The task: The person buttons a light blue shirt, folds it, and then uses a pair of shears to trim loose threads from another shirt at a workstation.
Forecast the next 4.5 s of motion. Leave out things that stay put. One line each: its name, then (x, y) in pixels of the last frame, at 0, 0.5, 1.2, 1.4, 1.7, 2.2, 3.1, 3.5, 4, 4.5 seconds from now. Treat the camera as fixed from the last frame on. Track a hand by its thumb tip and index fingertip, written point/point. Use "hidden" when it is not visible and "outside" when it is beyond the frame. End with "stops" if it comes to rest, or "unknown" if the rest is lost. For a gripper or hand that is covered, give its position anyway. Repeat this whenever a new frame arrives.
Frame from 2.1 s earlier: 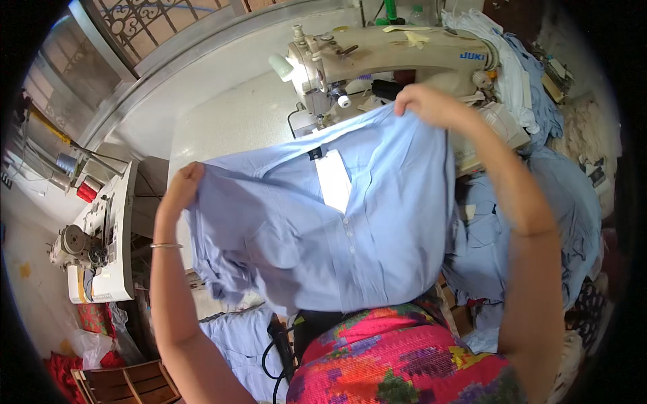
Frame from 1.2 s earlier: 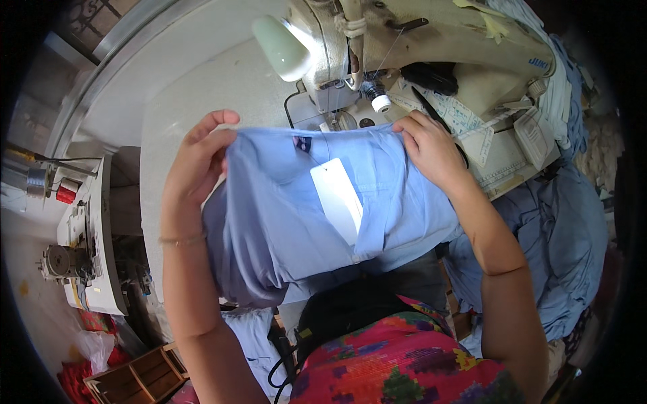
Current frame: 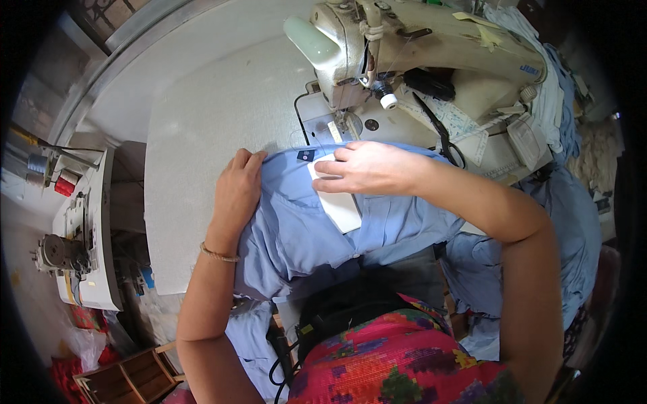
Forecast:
light blue button-up shirt: (334, 217) (329, 220) (335, 219) (335, 218) (338, 206) (327, 200) (325, 203) (321, 201) stops
navy and white hang tag: (339, 199) (318, 168) (292, 113) stops
left hand: (260, 166)/(263, 156) (254, 170)/(257, 159) (251, 169)/(257, 151) (249, 169)/(247, 152) (289, 237)/(280, 214) (286, 188)/(286, 173) (303, 197)/(294, 190) (297, 185)/(291, 182) (297, 178)/(290, 175) (333, 253)/(329, 221)
right hand: (344, 185)/(322, 183) (318, 153)/(310, 141) (397, 203)/(389, 187) (380, 188)/(370, 169) (362, 140)/(351, 125) (353, 175)/(348, 164) (342, 192)/(348, 179) (330, 173)/(322, 161) (316, 162)/(310, 154) (315, 169)/(311, 161)

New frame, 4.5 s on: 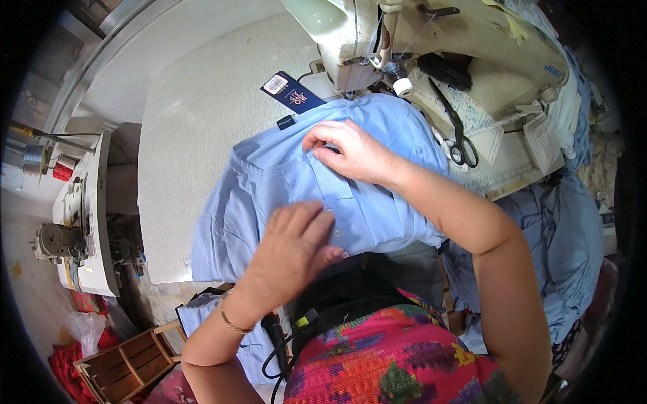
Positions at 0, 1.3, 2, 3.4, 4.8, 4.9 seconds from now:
left hand: (331, 248)/(327, 214) (321, 224)/(309, 196) (321, 219)/(308, 186) (314, 219)/(298, 178) (295, 174)/(289, 163) (293, 173)/(289, 166)

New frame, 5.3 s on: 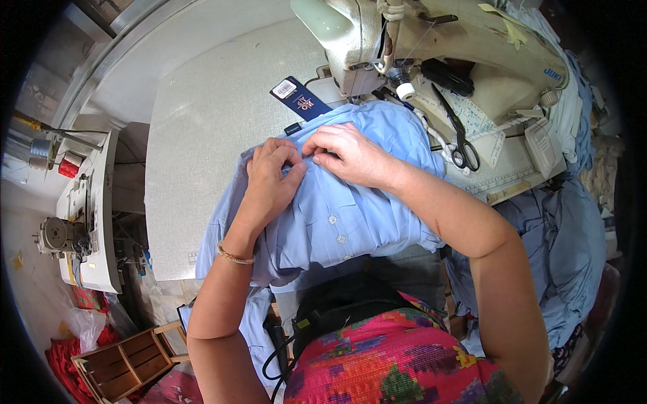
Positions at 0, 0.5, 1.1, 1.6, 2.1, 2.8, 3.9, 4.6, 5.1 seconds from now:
left hand: (302, 169)/(297, 165) (307, 171)/(302, 160) (304, 167)/(302, 160) (303, 172)/(301, 163) (309, 179)/(305, 166) (342, 260)/(337, 222) (347, 257)/(336, 218) (342, 255)/(335, 224) (311, 206)/(305, 176)

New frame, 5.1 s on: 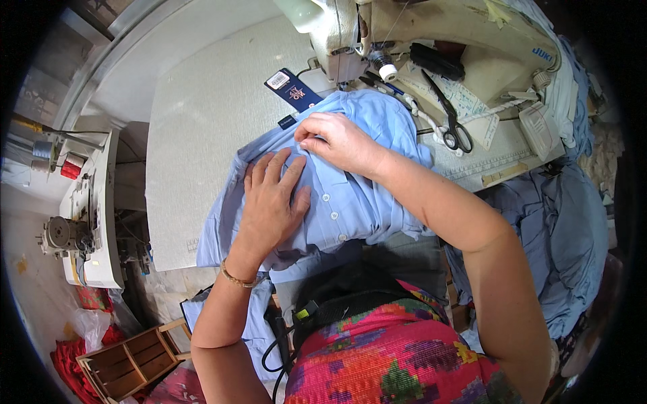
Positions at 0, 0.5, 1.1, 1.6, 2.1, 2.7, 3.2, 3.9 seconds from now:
light blue button-up shirt: (318, 182) (317, 182) (317, 181) (318, 180) (317, 181) (316, 183) (314, 187) (314, 198)
left hand: (307, 192)/(300, 162) (310, 194)/(307, 162) (310, 189)/(304, 162) (297, 158)/(289, 149) (300, 155)/(296, 151) (298, 147)/(297, 148) (293, 139)/(295, 142) (294, 136)/(295, 142)
right hand: (303, 143)/(304, 139) (315, 141)/(299, 131) (313, 143)/(297, 131) (313, 144)/(296, 129) (309, 142)/(294, 123) (302, 143)/(289, 122) (308, 180)/(288, 125) (327, 197)/(304, 126)

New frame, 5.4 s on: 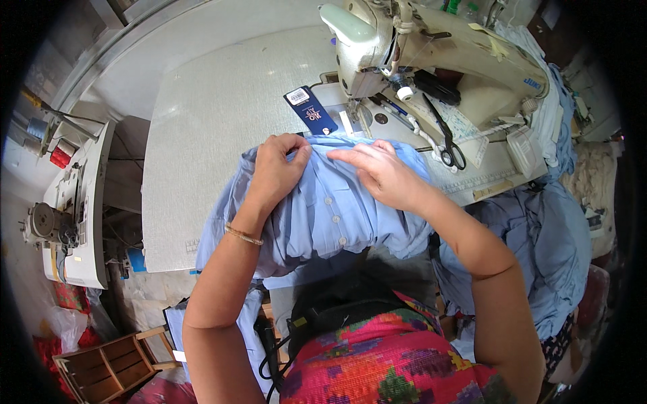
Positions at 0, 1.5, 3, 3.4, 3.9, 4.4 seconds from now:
light blue button-up shirt: (319, 204) (317, 187) stops
left hand: (307, 150)/(304, 147) (295, 148)/(296, 136) (295, 146)/(293, 142) stops
right hand: (360, 175)/(333, 157) (326, 164)/(319, 147) (322, 165)/(315, 152) (322, 188)/(316, 151) stops

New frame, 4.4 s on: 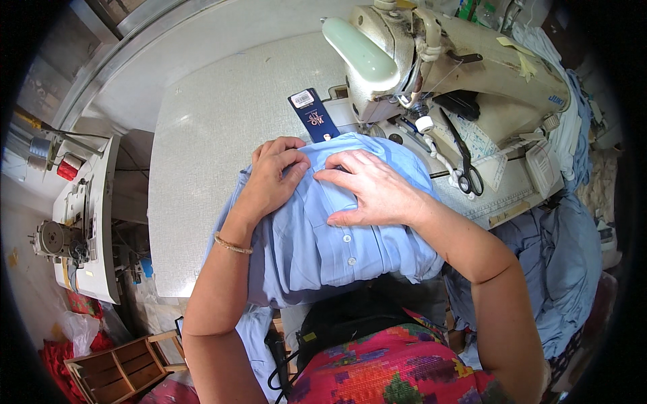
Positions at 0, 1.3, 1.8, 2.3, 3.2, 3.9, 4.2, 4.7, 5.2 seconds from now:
light blue button-up shirt: (328, 218) (328, 219) (326, 222) (321, 230) (324, 236) (209, 299) (202, 344) (186, 344) (193, 369)
left hand: (304, 168)/(304, 165) (313, 169)/(309, 167) (306, 160)/(303, 157) (278, 319)/(277, 311) (267, 283)/(270, 264) (117, 363)/(92, 340) (105, 367)/(93, 351) outside outside
right hand: (335, 221)/(324, 177) (333, 220)/(328, 184) (331, 216)/(326, 180) (330, 212)/(321, 175) (333, 223)/(324, 196) (320, 305)/(312, 281) (306, 270)/(263, 264) (99, 291)/(105, 300) (212, 330)/(209, 320)

